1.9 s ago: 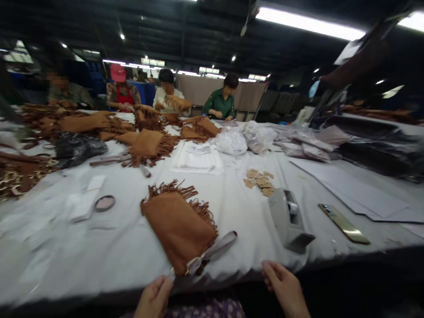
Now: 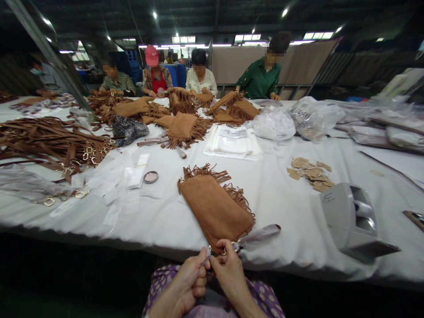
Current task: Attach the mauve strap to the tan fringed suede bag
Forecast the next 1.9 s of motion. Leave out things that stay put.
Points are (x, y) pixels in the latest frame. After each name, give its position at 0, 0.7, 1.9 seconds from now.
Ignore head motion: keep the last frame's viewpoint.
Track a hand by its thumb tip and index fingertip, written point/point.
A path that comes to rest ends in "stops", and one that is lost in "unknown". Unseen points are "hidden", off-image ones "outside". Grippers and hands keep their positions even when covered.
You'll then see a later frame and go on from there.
tan fringed suede bag: (215, 208) (215, 208) (211, 200)
left hand: (207, 241)/(206, 262) (210, 251)/(208, 266) (193, 244)/(215, 261)
right hand: (211, 255)/(216, 247) (215, 251)/(220, 235) (215, 231)/(213, 222)

